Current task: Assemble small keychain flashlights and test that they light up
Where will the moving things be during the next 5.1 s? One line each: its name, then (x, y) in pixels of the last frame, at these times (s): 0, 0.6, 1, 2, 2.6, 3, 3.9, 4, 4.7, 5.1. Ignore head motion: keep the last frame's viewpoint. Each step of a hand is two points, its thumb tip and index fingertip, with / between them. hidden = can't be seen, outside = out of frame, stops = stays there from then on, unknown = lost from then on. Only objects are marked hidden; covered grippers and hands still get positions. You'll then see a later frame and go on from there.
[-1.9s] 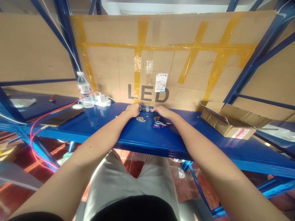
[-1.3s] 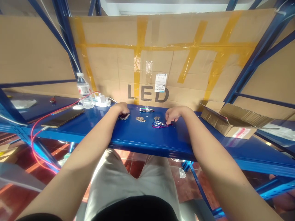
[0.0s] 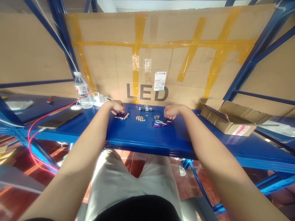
silver mini flashlight body: hidden hidden hidden (149, 104) (156, 103) (155, 104) (154, 105) (154, 104) (152, 105) (152, 106)
left hand: (124, 114)/(124, 113) (128, 114)/(127, 115) (126, 115)/(132, 114) (149, 110)/(151, 101) (144, 117)/(147, 118) (144, 119)/(148, 120) (145, 119)/(147, 121) (145, 119)/(147, 121) (148, 110)/(150, 108) (148, 106)/(153, 106)
right hand: (166, 119)/(166, 118) (162, 117)/(166, 117) (162, 118)/(166, 117) (148, 106)/(150, 108) (159, 109)/(157, 108) (157, 110)/(156, 109) (155, 111)/(155, 109) (155, 110)/(155, 109) (154, 109)/(154, 108) (152, 109)/(149, 108)

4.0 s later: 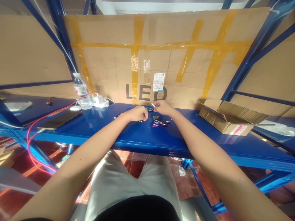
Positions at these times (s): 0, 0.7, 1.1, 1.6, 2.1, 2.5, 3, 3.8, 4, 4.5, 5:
silver mini flashlight body: (153, 105) (152, 106) (151, 107) (152, 107) (150, 106) (153, 110) (156, 110) (156, 110) (156, 110) (154, 109) (153, 108)
left hand: (145, 119)/(147, 121) (147, 110)/(150, 109) (147, 107)/(152, 106) (148, 107)/(152, 105) (147, 108)/(151, 106) (143, 111)/(146, 112) (146, 115)/(149, 115) (145, 114)/(148, 116) (146, 116)/(148, 117) (146, 117)/(147, 116) (151, 109)/(153, 108)
right hand: (154, 111)/(154, 110) (153, 109)/(154, 109) (151, 110)/(148, 109) (152, 108)/(147, 107) (152, 108)/(149, 109) (154, 112)/(150, 113) (159, 112)/(154, 112) (159, 113)/(155, 112) (159, 112)/(155, 111) (156, 111)/(154, 109) (154, 111)/(152, 108)

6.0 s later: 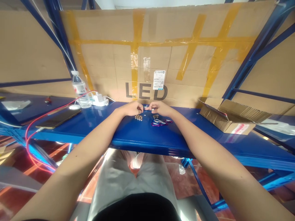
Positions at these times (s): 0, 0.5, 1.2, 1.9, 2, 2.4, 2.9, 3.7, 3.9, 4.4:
left hand: (139, 113)/(143, 114) (140, 117)/(142, 117) (140, 117)/(141, 115) (139, 115)/(143, 117) (139, 115)/(142, 117) (141, 116)/(142, 116) (148, 110)/(150, 111) (137, 113)/(140, 114) (136, 115)/(138, 115) (139, 115)/(138, 115)
right hand: (152, 113)/(151, 110) (148, 117)/(146, 116) stops

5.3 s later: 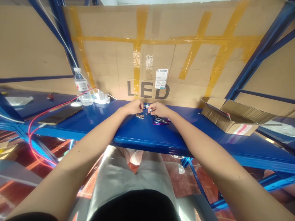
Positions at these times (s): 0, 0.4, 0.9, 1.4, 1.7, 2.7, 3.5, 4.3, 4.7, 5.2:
silver mini flashlight body: (150, 110) (151, 110) (149, 108) (145, 106) (143, 105) (150, 104) stops
small metal end cap: hidden hidden hidden hidden (158, 114) (154, 103) stops
left hand: (141, 112)/(142, 112) (149, 109)/(151, 108) (149, 109)/(149, 107) (148, 102)/(147, 103) (147, 101)/(147, 101) (149, 105)/(149, 105) (152, 104)/(151, 108) (150, 102)/(150, 108) (150, 103)/(150, 107) (150, 104)/(152, 106)
right hand: (151, 115)/(149, 113) (151, 113)/(153, 113) (148, 113)/(150, 111) (152, 108)/(151, 106) (160, 115)/(159, 113) (155, 103)/(155, 102) (156, 103)/(156, 108) (152, 106)/(154, 108) stops

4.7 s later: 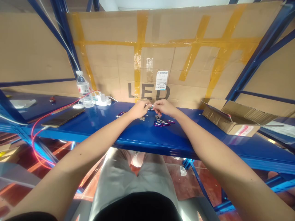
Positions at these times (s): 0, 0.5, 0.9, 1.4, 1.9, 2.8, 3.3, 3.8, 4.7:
metal keychain clip: hidden hidden hidden hidden hidden (162, 120) (158, 109) (154, 102) (154, 102)
left hand: (151, 104)/(151, 109) (151, 105)/(152, 107) (150, 104)/(148, 109) (150, 104)/(152, 107) (151, 105)/(151, 109) (150, 104)/(150, 106) (151, 103)/(150, 107) (151, 103)/(153, 105) (153, 102)/(154, 103)
right hand: (152, 108)/(155, 110) (152, 108)/(156, 109) (154, 106)/(155, 110) (153, 106)/(155, 108) (154, 105)/(155, 109) (162, 121)/(164, 119) (158, 112)/(160, 111) (155, 100)/(155, 102) (156, 102)/(154, 102)

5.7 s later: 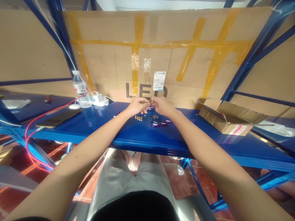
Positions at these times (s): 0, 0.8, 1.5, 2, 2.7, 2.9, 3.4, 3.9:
silver mini flashlight body: (148, 103) (148, 103) (148, 104) (148, 102) (147, 102) (148, 102) (142, 106) (142, 106)
left hand: (151, 104)/(151, 105) (152, 105)/(152, 105) (152, 106)/(151, 106) (151, 103)/(150, 102) (149, 103)/(149, 100) (149, 104)/(150, 101) (137, 86)/(150, 97) (134, 88)/(148, 96)
right hand: (156, 106)/(152, 106) (155, 105)/(152, 106) (154, 107)/(150, 106) (155, 98)/(155, 98) (151, 103)/(150, 104) (148, 104)/(151, 108) (144, 106)/(142, 111) (146, 107)/(141, 109)

